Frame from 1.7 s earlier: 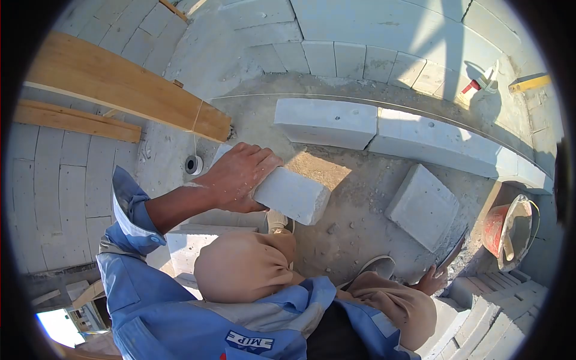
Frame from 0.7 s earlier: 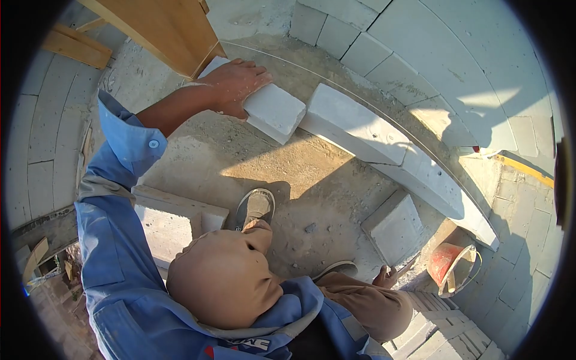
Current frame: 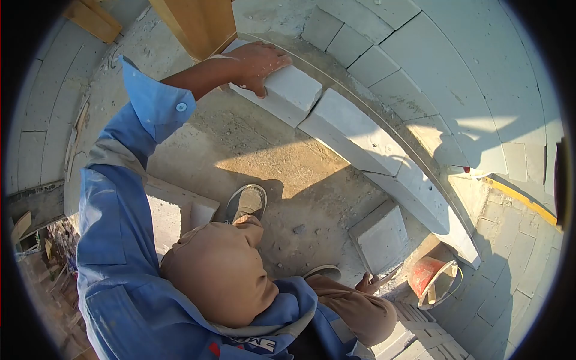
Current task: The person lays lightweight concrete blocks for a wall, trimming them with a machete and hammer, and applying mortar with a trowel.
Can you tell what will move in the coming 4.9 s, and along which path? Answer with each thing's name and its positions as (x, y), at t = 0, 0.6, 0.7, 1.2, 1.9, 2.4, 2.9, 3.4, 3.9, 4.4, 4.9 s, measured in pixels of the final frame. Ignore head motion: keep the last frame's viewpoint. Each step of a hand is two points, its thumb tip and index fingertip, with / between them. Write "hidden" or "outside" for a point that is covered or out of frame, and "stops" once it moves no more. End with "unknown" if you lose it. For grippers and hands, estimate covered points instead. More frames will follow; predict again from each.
small cut lightweight concrete block: (275, 83) (277, 80) (277, 81) (276, 81) (271, 86) (258, 170) (248, 170) (246, 165) (247, 170) (222, 172) (159, 155)
mortar trowel with wooden handle: (432, 290) (432, 290) (432, 290) (432, 290) (432, 290) (432, 290) (440, 283) (437, 281) (443, 291) (426, 256) (285, 124)
left hand: (256, 93)/(287, 62) (261, 88)/(292, 58) (261, 90)/(292, 59) (260, 89)/(290, 60) (256, 96)/(288, 64) (219, 171)/(251, 134) (210, 190)/(216, 149) (209, 189)/(210, 148) (212, 198)/(212, 158) (220, 191)/(224, 151) (160, 171)/(163, 137)
right hand: (366, 273)/(375, 276) (367, 271)/(375, 275) (367, 270)/(375, 275) (366, 271)/(375, 275) (366, 271)/(375, 275) (408, 292)/(415, 295) (433, 286)/(434, 288) (434, 285)/(434, 287) (432, 306)/(426, 302) (417, 301)/(414, 290) (311, 175)/(311, 164)

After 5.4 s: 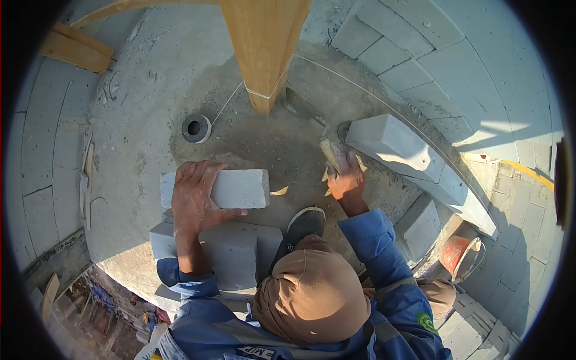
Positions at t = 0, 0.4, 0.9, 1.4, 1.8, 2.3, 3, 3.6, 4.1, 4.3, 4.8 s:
small cut lightweight concrete block: (217, 189) (220, 189) (234, 192) (251, 188) (234, 179) (236, 182) (248, 196) (230, 202) (226, 195) (228, 193) (234, 192)
mortar trowel with wooden handle: (316, 122) (340, 137) (436, 170) (473, 274) (463, 260) (463, 263) (460, 251) (341, 157) (310, 122) (324, 126) (340, 139)
left hand: (238, 213)/(224, 167) (240, 213)/(225, 170) (244, 216)/(224, 172) (234, 190)/(215, 165) (222, 178)/(199, 170) (228, 181)/(205, 173) (247, 185)/(227, 177) (247, 187)/(227, 178) (245, 183)/(225, 173) stops
right hand: (329, 167)/(334, 147) (347, 187)/(352, 171) (435, 228)/(451, 212) (465, 286)/(467, 289) (461, 267)/(462, 269) (462, 272)/(456, 273) (461, 281)/(456, 272) (370, 196)/(359, 189) (317, 159)/(325, 145) (325, 165)/(334, 151) (340, 182)/(350, 163)

